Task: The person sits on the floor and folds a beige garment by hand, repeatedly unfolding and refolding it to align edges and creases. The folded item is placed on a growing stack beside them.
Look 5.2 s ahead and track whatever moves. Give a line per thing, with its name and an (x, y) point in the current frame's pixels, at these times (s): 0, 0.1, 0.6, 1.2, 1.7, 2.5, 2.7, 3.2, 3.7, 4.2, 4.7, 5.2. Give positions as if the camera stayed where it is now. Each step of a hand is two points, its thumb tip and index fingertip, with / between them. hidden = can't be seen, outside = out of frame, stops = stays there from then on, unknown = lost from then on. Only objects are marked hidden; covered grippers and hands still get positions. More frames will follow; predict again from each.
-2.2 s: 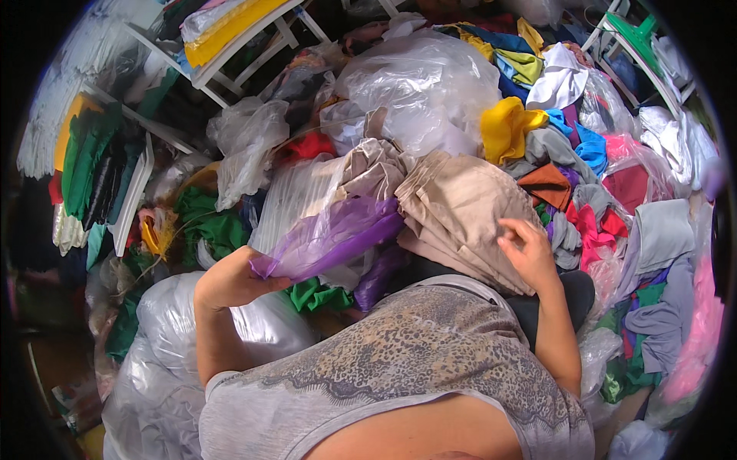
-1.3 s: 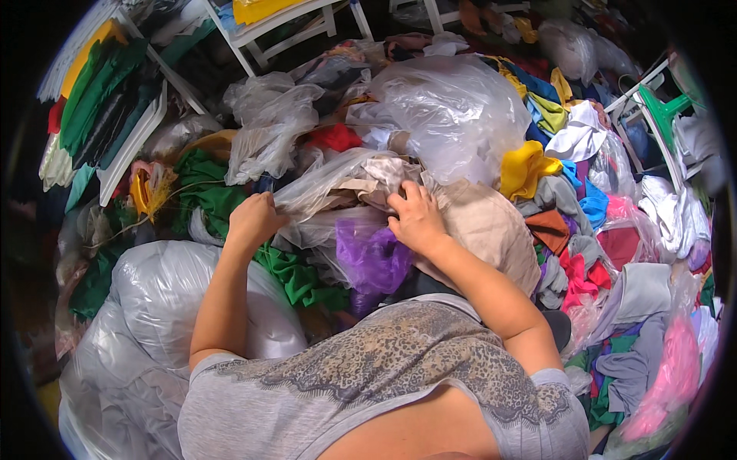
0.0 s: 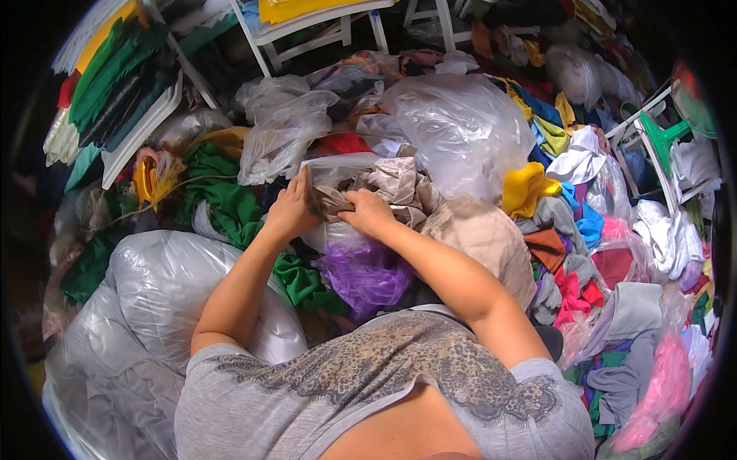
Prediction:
clear plastic bag: (328, 213) (329, 220) (335, 214) (355, 204) (392, 219) stops
beige cloth napkin: (334, 201) (338, 203) (471, 103) (552, 175) (589, 184) (589, 182) (574, 172) (583, 173) (586, 210) (494, 257) (480, 257) (480, 261)
left hand: (320, 219)/(301, 165) (319, 221)/(300, 166) (318, 224)/(306, 169) (329, 215)/(320, 173) (597, 146)/(595, 140) (645, 151)/(631, 128) (659, 160)/(639, 137) (634, 100)/(624, 109) (574, 64)/(572, 71) (518, 180)/(523, 151) (468, 288)/(485, 267) (341, 194)/(339, 187)
right hand: (340, 214)/(346, 200) (345, 215)/(350, 205) (487, 114)/(482, 107) (590, 191)/(571, 169) (619, 209)/(602, 203) (603, 214)/(619, 187) (574, 201)/(584, 183) (601, 196)/(599, 191) (644, 286)/(648, 277) (567, 245)/(576, 233) (509, 257)/(518, 241) (556, 265)/(555, 258)

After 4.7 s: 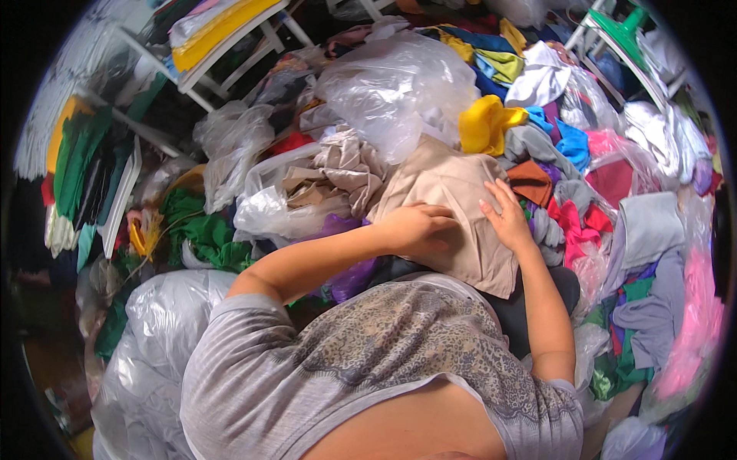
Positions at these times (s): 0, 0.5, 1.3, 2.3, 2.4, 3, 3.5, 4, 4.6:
beige cloth napkin: (306, 186) (306, 188) (454, 47) (529, 157) (521, 150) (473, 161) (457, 197) (467, 166) (496, 148)
left hand: (442, 249)/(456, 221) (286, 195)/(285, 190) outside outside/(535, 6) outside (367, 192)/(369, 183) (364, 218)/(365, 213) (381, 136)/(364, 131) (318, 33)/(325, 46)
right hand: (482, 204)/(488, 183) (541, 198)/(541, 191) (516, 163)/(539, 114) (567, 231)/(555, 148) (568, 208)/(556, 142) (528, 233)/(535, 227) (512, 271)/(515, 264) (574, 233)/(577, 227) (660, 206)/(665, 196)

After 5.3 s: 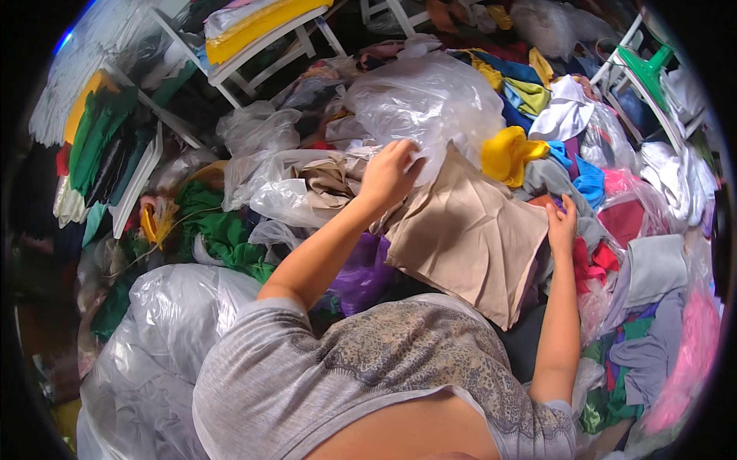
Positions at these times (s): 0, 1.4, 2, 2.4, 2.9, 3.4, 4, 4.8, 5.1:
beige cloth napkin: (466, 236) (465, 286) (465, 286) (465, 286) (465, 286) (465, 286) hidden hidden hidden
beige cloth napkin: hidden (532, 186) (548, 147) (482, 224) (499, 206) (534, 179) (478, 240) (477, 258) (477, 258)
beige cloth napkin: hidden hidden hidden hidden hidden hidden (324, 193) (319, 166) (418, 107)
left hand: (422, 165)/(414, 153) (472, 79)/(474, 69) (407, 101)/(420, 98) (388, 238)/(397, 235) (398, 169)/(407, 165) (417, 38)/(406, 10) (443, 240)/(450, 218) (289, 130)/(292, 138) (335, 32)/(360, 31)
right hand: (549, 204)/(562, 195) (592, 141)/(585, 134) (619, 224)/(618, 206) (533, 292)/(531, 279) (578, 271)/(579, 261) (645, 236)/(647, 223) (529, 218)/(543, 204) (541, 226)/(553, 211) (520, 200)/(546, 160)

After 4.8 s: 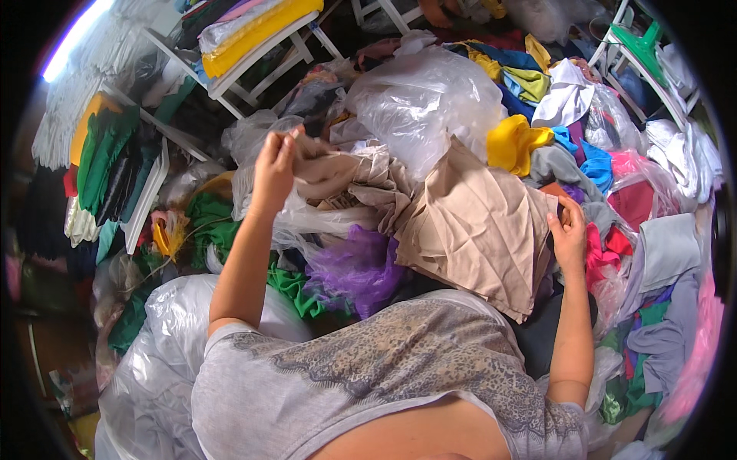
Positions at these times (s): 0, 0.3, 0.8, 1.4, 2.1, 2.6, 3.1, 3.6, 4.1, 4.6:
beige cloth napkin: (322, 170) (405, 102) (520, 129) (524, 147) (606, 267) (594, 240) (585, 267) (565, 232) (561, 227) (555, 229)
left hand: (290, 137)/(293, 145) (317, 37)/(342, 34) outside/(433, 2) outside/(369, 3) (608, 193)/(646, 161) (603, 136)/(588, 154) (587, 199)/(590, 191) (535, 190)/(549, 193) (491, 168)/(491, 173) (412, 131)/(366, 111)
right hand: (551, 214)/(561, 198) (525, 189)/(548, 146) (567, 165)/(576, 138) (623, 203)/(618, 173) (645, 265)/(631, 180) (657, 282)/(651, 179) (651, 270)/(639, 210) (633, 250)/(636, 238) (638, 283)/(647, 289) (677, 295)/(687, 287)

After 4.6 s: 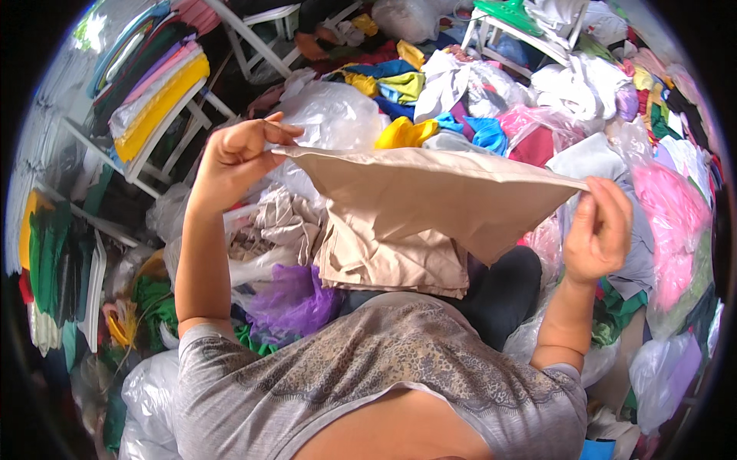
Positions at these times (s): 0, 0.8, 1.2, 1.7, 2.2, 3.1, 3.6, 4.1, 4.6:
beige cloth napkin: (432, 195) (404, 211) (402, 234) (391, 234) stops
bunch of crumpled beige napkins: (282, 224) (282, 224) (282, 224) (282, 224) (277, 231) (231, 192) (331, 182) (373, 196) (300, 222)
folded bundle of beige napkins: hidden hidden hidden hidden hidden (164, 158) (401, 186) (320, 191) (263, 220)
left hand: (284, 163)/(243, 159) (323, 134)/(322, 126) (406, 238)/(397, 211) (248, 263)/(248, 259) (261, 282)/(265, 270) (167, 200)/(162, 168) (349, 244)/(355, 217) (294, 196)/(285, 181) (273, 223)/(254, 193)
right hand: (589, 194)/(594, 180) (484, 143)/(481, 129) (406, 214)/(406, 195) (413, 211)/(414, 192) (435, 207)/(437, 191) (412, 206)/(409, 183) (427, 154)/(393, 142) (344, 175)/(329, 161) (280, 225)/(266, 205)

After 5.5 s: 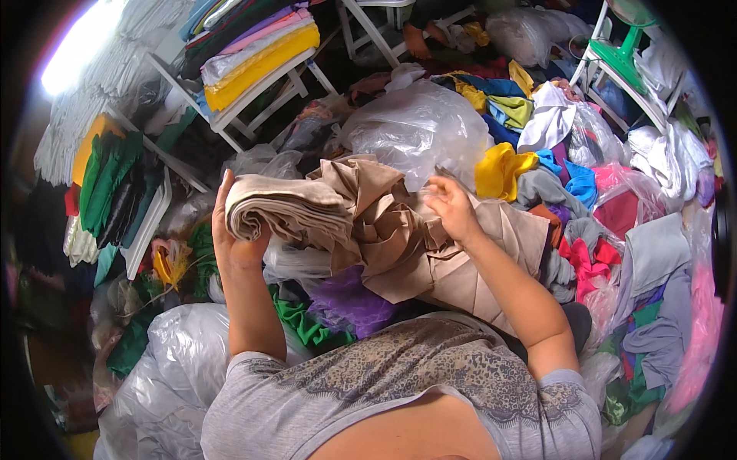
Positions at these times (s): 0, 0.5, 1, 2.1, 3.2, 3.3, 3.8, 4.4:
bunch of crumpled beige napkins: (380, 224) (380, 224) (350, 207) (383, 204) stops
folded bundle of beige napkins: (288, 209) (472, 202) (576, 261) (498, 255) (472, 253) (472, 256) (504, 221) (478, 256)
left hand: (223, 174)/(237, 177) (426, 167)/(460, 178) (356, 187)/(362, 187) (488, 260)/(478, 218) (415, 237)/(417, 227) (422, 235)/(424, 217) (441, 172)/(451, 147) (413, 246)/(417, 236)
right hand: (423, 196)/(427, 179) (542, 181)/(505, 161) (612, 256)/(588, 236) (496, 234)/(489, 238) (539, 257)/(530, 250) (537, 264)/(533, 247) (594, 238)/(576, 227) (533, 291)/(531, 275)

